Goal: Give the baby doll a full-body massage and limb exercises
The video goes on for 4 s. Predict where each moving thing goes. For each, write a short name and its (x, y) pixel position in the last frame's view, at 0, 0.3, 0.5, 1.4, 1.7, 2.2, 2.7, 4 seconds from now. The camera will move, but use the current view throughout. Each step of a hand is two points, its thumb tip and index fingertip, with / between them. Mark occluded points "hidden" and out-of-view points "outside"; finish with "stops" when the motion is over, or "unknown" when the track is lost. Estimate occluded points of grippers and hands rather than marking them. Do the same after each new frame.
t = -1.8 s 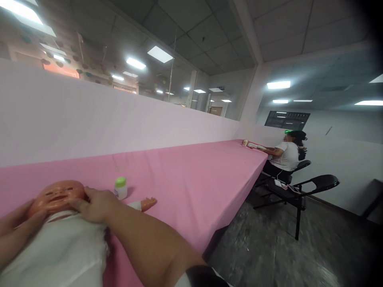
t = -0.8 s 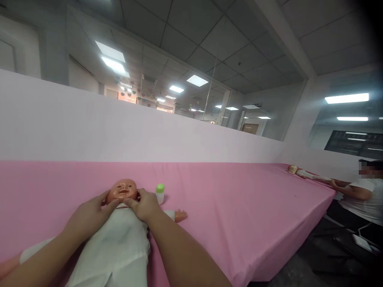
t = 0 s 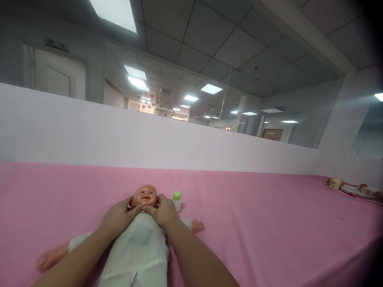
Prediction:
baby doll in white outfit: (139, 247) (141, 242) (142, 236) (141, 238) (141, 236) (140, 240) (142, 233) (142, 240)
left hand: (143, 202)/(140, 200) (139, 199)/(138, 198) (136, 197)/(138, 198) (137, 198)/(138, 199) (138, 197)/(139, 199) (141, 200)/(138, 201) (138, 196)/(139, 197) (140, 204)/(137, 202)
right hand: (144, 207)/(154, 198) (149, 201)/(151, 197) (153, 197)/(150, 198) (153, 196)/(151, 195) (151, 197)/(151, 195) (146, 203)/(152, 198) (153, 196)/(154, 195) (148, 204)/(155, 203)

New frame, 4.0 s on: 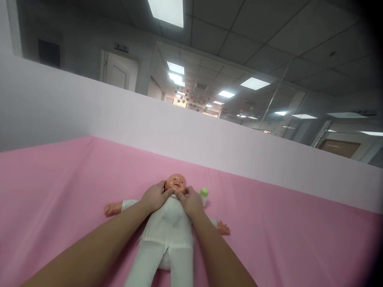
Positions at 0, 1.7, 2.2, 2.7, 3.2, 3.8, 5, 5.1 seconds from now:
baby doll in white outfit: (171, 219) (166, 233) stops
left hand: (172, 188)/(169, 186) (198, 177)/(200, 181) (174, 164)/(184, 169) (182, 173)/(194, 181) (168, 165)/(182, 172) (168, 165)/(185, 174) (168, 165)/(187, 172) (171, 166)/(190, 176)
right hand: (178, 190)/(183, 191) (202, 196)/(201, 183) (169, 206)/(174, 182) (166, 215)/(178, 184) (156, 228)/(166, 192) (166, 214)/(174, 187) (151, 239)/(165, 191) (152, 233)/(168, 189)

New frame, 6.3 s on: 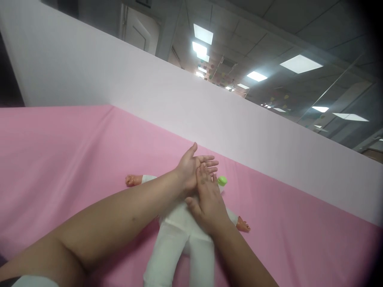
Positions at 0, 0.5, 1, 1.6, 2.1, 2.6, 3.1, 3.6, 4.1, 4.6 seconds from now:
baby doll in white outfit: (181, 214) (181, 214) (181, 214) (189, 204) (198, 195) (196, 198) (198, 195) (201, 199) stops
left hand: (197, 143)/(215, 157) (198, 150)/(219, 166) (202, 145)/(213, 158) (187, 184)/(193, 180) stops
right hand: (186, 196)/(200, 167) (170, 225)/(188, 178) (186, 196)/(192, 171) (192, 191)/(185, 186) (184, 255)/(173, 228) (196, 209)/(193, 187) (206, 192)/(200, 181) (206, 193)/(200, 183) (193, 235)/(189, 205) (186, 268)/(177, 214)

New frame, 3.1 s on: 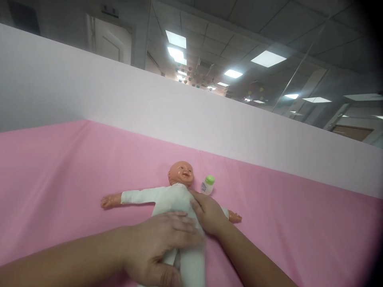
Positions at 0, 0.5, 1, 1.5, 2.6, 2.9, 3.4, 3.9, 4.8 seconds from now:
baby doll in white outfit: (177, 207) (179, 213) (174, 212) (179, 211) (185, 213) (183, 214) (180, 214) (183, 214) (186, 211)
right hand: (192, 200)/(186, 189) (193, 200)/(186, 190) (179, 253)/(172, 220) outside/(160, 233) (194, 200)/(188, 194) (194, 201)/(188, 194) (183, 265)/(174, 219) outside/(156, 246) (196, 200)/(191, 201)

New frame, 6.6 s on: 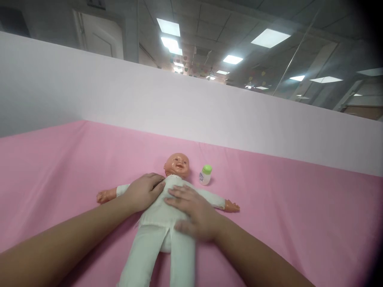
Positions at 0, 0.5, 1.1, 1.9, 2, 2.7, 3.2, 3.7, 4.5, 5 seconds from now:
baby doll in white outfit: (168, 201) (172, 202) (173, 199) (172, 199) (173, 198) (172, 201) (173, 204) (173, 205) (177, 202) (176, 203)
left hand: (165, 184)/(167, 184) (157, 189)/(159, 186) (124, 186)/(115, 182) (120, 178)/(118, 174) (120, 178)/(118, 174) (125, 175)/(125, 176) (122, 173)/(124, 177) (125, 176)/(127, 172) (127, 175)/(128, 175) (126, 172)/(127, 173)
right hand: (171, 235)/(164, 203) (189, 200)/(185, 185) (227, 199)/(222, 201) (230, 209)/(228, 196) (230, 204)/(230, 194) (225, 195)/(222, 193) (227, 188)/(223, 191) (227, 192)/(224, 190) (229, 197)/(229, 193) (229, 189)/(229, 193)

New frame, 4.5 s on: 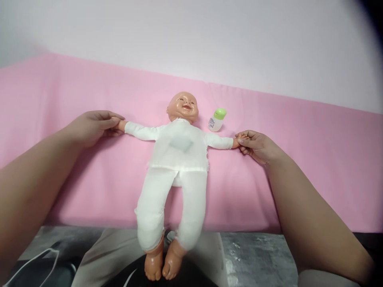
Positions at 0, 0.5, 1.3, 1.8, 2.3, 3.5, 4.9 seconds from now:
baby doll in white outfit: (180, 146) (179, 147) (179, 146) (177, 147) (176, 146) (175, 147) (172, 147)
left hand: (120, 121)/(122, 122) (117, 117)/(120, 120) (117, 121)/(118, 123) (114, 123)/(119, 120) (114, 120)/(116, 125) (109, 122)/(115, 119) (109, 122)/(114, 122)
right hand: (237, 140)/(237, 137) (239, 133)/(236, 137) (235, 138)/(239, 141) (238, 139)/(234, 133) (232, 141)/(234, 141) (235, 135)/(230, 132) (231, 143)/(230, 140)

